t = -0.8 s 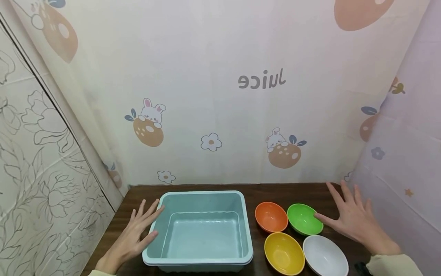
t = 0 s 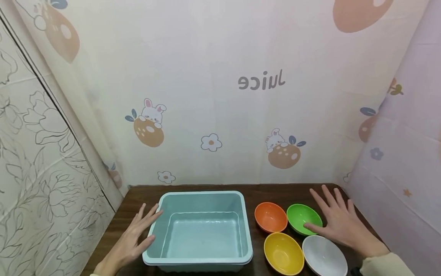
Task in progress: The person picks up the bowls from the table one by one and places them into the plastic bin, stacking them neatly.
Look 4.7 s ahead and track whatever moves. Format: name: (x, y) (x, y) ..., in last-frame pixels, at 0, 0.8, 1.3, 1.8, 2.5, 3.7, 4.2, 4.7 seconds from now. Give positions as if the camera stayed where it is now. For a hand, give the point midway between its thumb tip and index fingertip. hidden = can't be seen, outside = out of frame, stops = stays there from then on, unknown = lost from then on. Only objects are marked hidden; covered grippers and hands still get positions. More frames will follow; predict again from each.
right hand: (316, 207) (291, 206) (278, 208) (269, 214) (266, 220) (264, 222) (265, 222) (266, 217)

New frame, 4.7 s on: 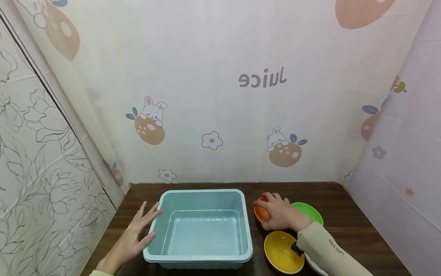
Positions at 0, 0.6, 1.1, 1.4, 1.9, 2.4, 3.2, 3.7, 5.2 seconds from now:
orange bowl: (267, 210) (267, 198) (264, 187) (253, 184) (231, 186) (213, 192) (194, 211) (187, 219) (186, 226)
right hand: (266, 215) (265, 204) (261, 193) (250, 189) (228, 193) (210, 200) (190, 222) (184, 230) (184, 237)

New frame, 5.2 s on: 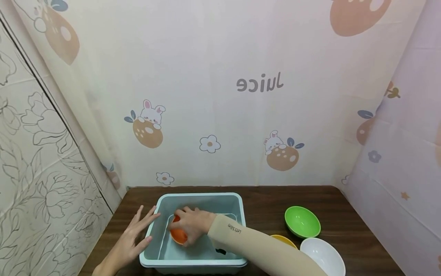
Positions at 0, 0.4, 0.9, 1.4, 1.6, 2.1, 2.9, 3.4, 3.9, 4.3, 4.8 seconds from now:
right hand: (181, 241) (181, 242) (181, 240) (179, 237) (183, 229) (208, 210) (256, 207) (271, 225) (273, 253) (271, 264) (272, 269)

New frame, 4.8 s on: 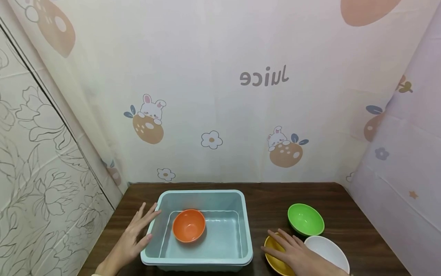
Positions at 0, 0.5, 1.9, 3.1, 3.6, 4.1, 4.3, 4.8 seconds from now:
yellow bowl: (283, 255) (283, 254) (282, 208) (240, 195) (223, 199) (212, 201) (209, 203) (203, 206)
right hand: (275, 268) (274, 267) (276, 214) (234, 203) (218, 207) (204, 211) (200, 213) (196, 215)

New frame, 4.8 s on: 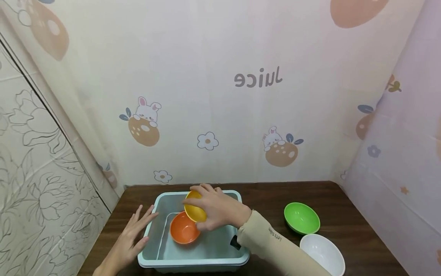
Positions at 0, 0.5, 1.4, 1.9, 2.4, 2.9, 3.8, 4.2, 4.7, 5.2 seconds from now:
yellow bowl: (199, 206) (195, 209) (187, 217) (185, 220) (184, 224) (184, 225) stops
right hand: (193, 216) (189, 218) (182, 227) (180, 231) (179, 233) (180, 235) (179, 237) (179, 237) (179, 232) (184, 220)

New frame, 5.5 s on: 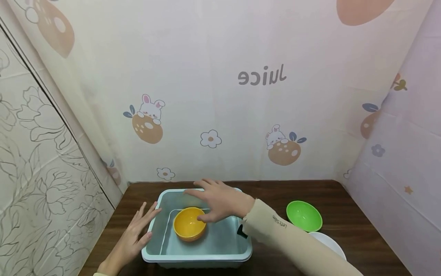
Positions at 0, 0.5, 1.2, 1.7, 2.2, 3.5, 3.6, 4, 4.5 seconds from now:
right hand: (196, 206) (218, 195) (244, 188) (261, 188) (277, 199) (296, 216) stops

